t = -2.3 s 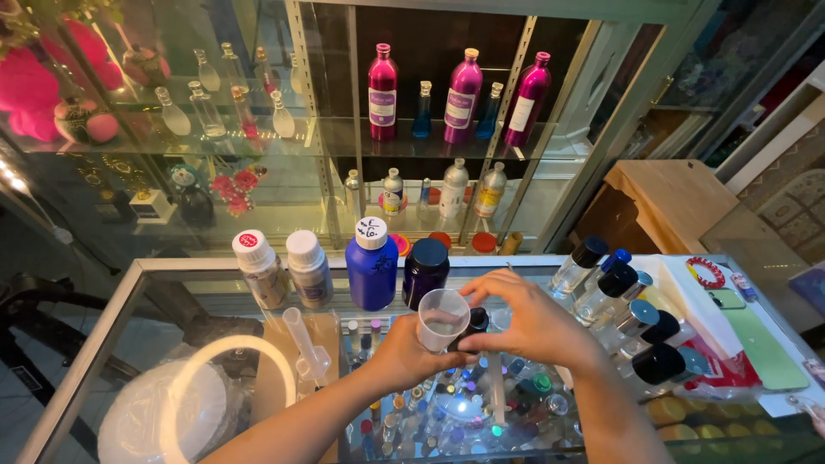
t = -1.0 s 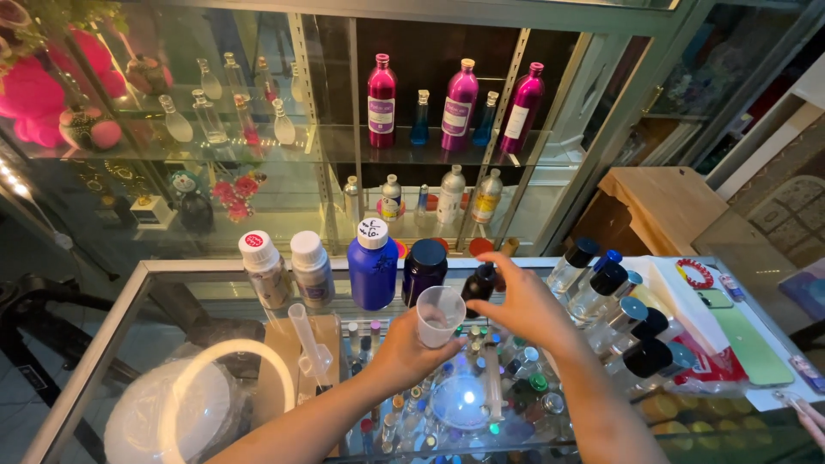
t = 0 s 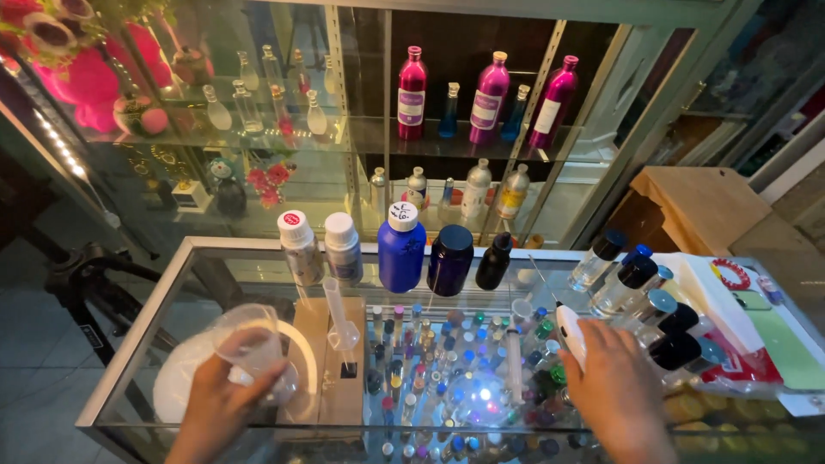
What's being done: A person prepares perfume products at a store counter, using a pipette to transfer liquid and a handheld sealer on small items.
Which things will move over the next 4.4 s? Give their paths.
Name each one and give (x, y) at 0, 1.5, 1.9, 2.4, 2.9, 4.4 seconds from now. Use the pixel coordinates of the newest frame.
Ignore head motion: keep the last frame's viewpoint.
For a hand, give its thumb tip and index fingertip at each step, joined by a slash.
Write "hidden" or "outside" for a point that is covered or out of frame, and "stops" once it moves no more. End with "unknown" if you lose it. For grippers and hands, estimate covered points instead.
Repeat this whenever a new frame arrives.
clear plastic measuring cup: (254, 348) (263, 306) stops
white handheld electric mixer: (571, 335) (562, 331) (502, 284) (493, 290) stops
left hand: (280, 369)/(269, 346) (507, 355)/(501, 310) (502, 285)/(499, 307) (486, 290)/(489, 313) (493, 288)/(498, 314) (487, 299)/(499, 312)
right hand: (560, 349)/(581, 321) (557, 364)/(548, 275) (499, 292)/(507, 220) (481, 319)/(510, 223) (490, 308)/(510, 218) (496, 317)/(500, 249)

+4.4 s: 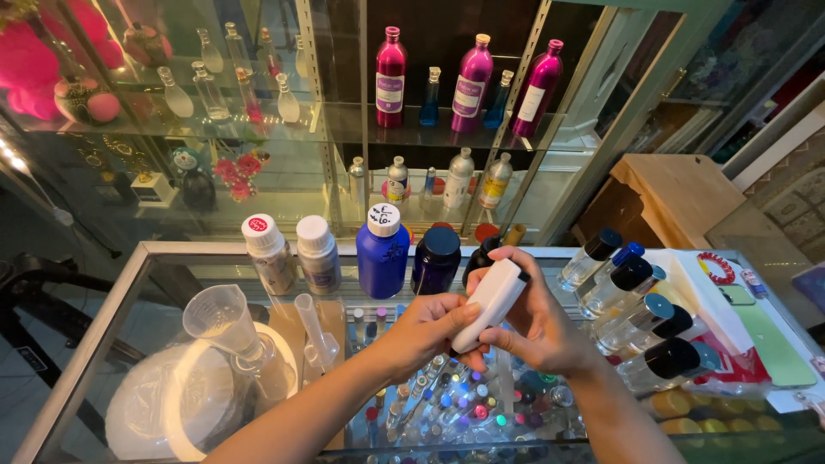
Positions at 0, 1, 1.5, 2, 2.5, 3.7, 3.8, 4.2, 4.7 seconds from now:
white handheld electric mixer: (486, 305) (488, 304) (472, 297) (463, 319) (463, 316) (452, 337) (452, 346) (430, 352) (430, 356)
left hand: (476, 311)/(488, 323) (475, 306)/(486, 327) (476, 311)/(480, 308) (480, 313)/(491, 306) (476, 301)/(485, 311) (478, 309)/(483, 331) (484, 315)/(482, 347) (459, 360)/(455, 340) (456, 359)/(453, 347)
right hand: (487, 335)/(490, 257) (481, 335)/(491, 253) (496, 299)/(490, 251) (485, 308)/(474, 270) (494, 286)/(490, 270) (476, 306)/(472, 306) (469, 310)/(471, 316) (457, 323)/(454, 331) (448, 331)/(454, 334)

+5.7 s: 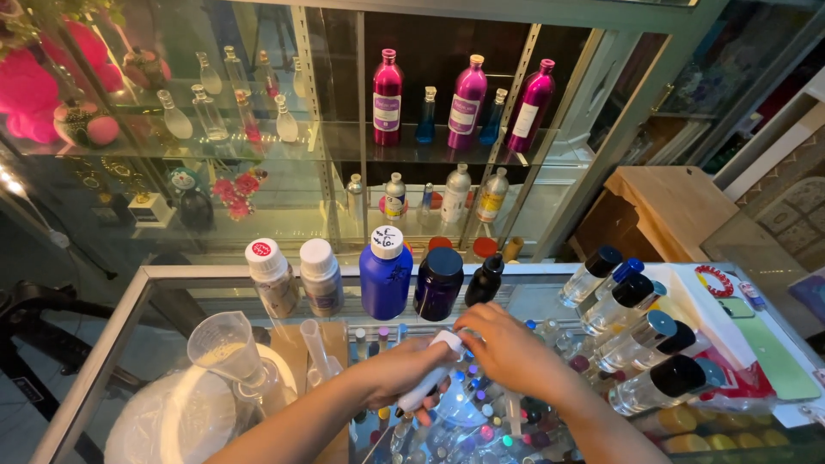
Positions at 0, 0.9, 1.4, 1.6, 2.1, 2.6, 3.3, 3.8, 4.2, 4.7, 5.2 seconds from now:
white handheld electric mixer: (431, 371) (467, 325) (476, 344) (457, 350) (444, 346) (398, 340) (447, 343) (447, 347) (444, 354) (451, 367) (460, 370)
left hand: (458, 351)/(457, 357) (474, 363)/(447, 296) (440, 347)/(469, 311) (453, 324)/(473, 388) (473, 365)/(452, 339) (431, 346)/(406, 319) (467, 360)/(462, 329) (464, 361)/(464, 333) (461, 377)/(462, 339) (464, 388)/(466, 356) (477, 394)/(475, 356)
right hand: (462, 336)/(456, 332) (463, 334)/(448, 342) (467, 314)/(464, 333) (460, 316)/(449, 340) (449, 343)/(445, 363) (467, 305)/(460, 333) (439, 355)/(438, 334) (438, 364)/(444, 340) (464, 364)/(460, 328) (683, 423)/(682, 422) outside

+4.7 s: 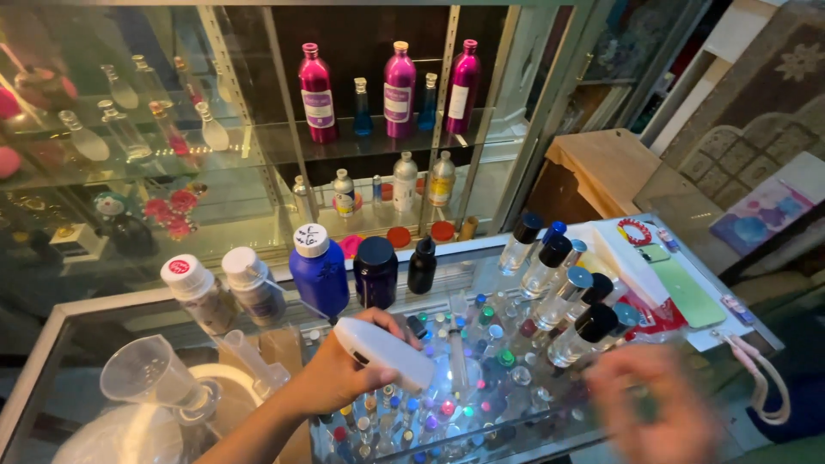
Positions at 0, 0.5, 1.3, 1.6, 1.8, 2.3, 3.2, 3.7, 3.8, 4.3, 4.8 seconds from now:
white handheld electric mixer: (384, 353) (397, 354) (403, 357) (417, 375) (427, 371) (400, 363) (379, 380) (382, 378) (382, 378) (383, 379) (390, 376)
white and blue battery: (737, 309) (737, 309) hidden hidden hidden (510, 358) (479, 350) stops
left hand: (396, 371)/(401, 340) (413, 374)/(412, 339) (409, 375)/(423, 339) (412, 394)/(433, 355) (420, 389)/(439, 348) (385, 372)/(414, 344) (341, 375)/(406, 360) (344, 372)/(409, 359) (344, 373)/(410, 358) (345, 375)/(411, 361) (351, 371)/(415, 357)
right hand: (598, 367)/(599, 366) (748, 302)/(753, 294) (746, 284)/(737, 300) unknown

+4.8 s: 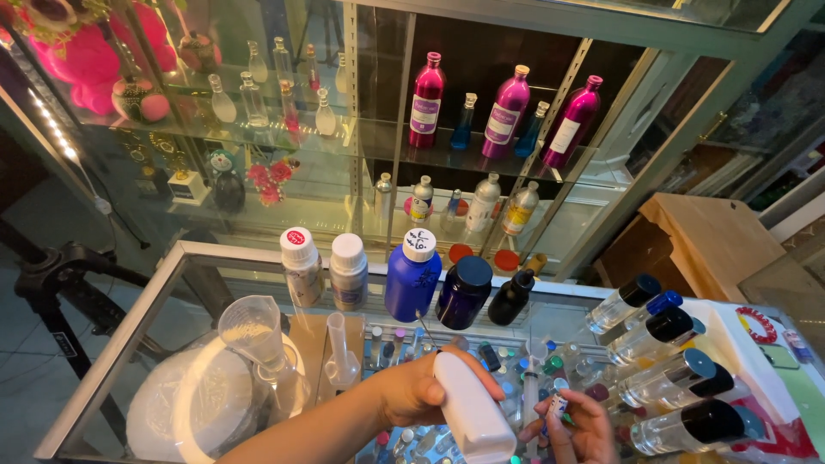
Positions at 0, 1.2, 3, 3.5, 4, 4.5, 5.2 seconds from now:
white handheld electric mixer: (473, 407) (466, 406) (471, 409) (485, 402) (488, 392) (484, 378) (473, 359)
white and blue battery: (557, 409) (551, 409) hidden (510, 458) (511, 436) (505, 411) (491, 379)
left hand: (439, 391)/(499, 395) (437, 389)/(494, 396) (450, 396)/(495, 400) (469, 397)/(506, 397) (475, 387)/(504, 384) (476, 375)/(501, 371) (460, 350)/(488, 347)
right hand: (551, 415)/(562, 394) (546, 419)/(554, 392) (549, 461)/outside (500, 457)/(523, 437) (508, 440)/(533, 436) (508, 424)/(518, 415) (533, 396)/(540, 364)

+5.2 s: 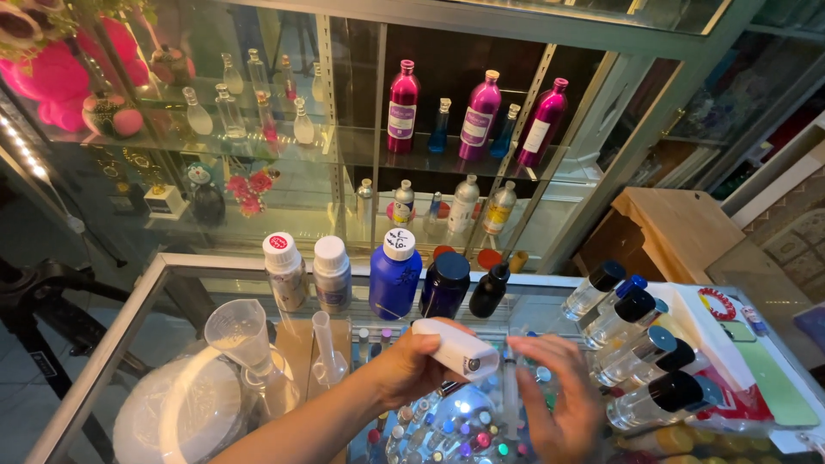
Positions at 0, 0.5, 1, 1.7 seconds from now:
white handheld electric mixer: (455, 348) (464, 364) stops
white and blue battery: (473, 366) (487, 390) stops
left hand: (442, 339)/(469, 336) (453, 359)/(475, 350) stops
right hand: (511, 377)/(517, 347) (476, 399)/(484, 353) (484, 399)/(484, 360) (535, 410)/(539, 387)

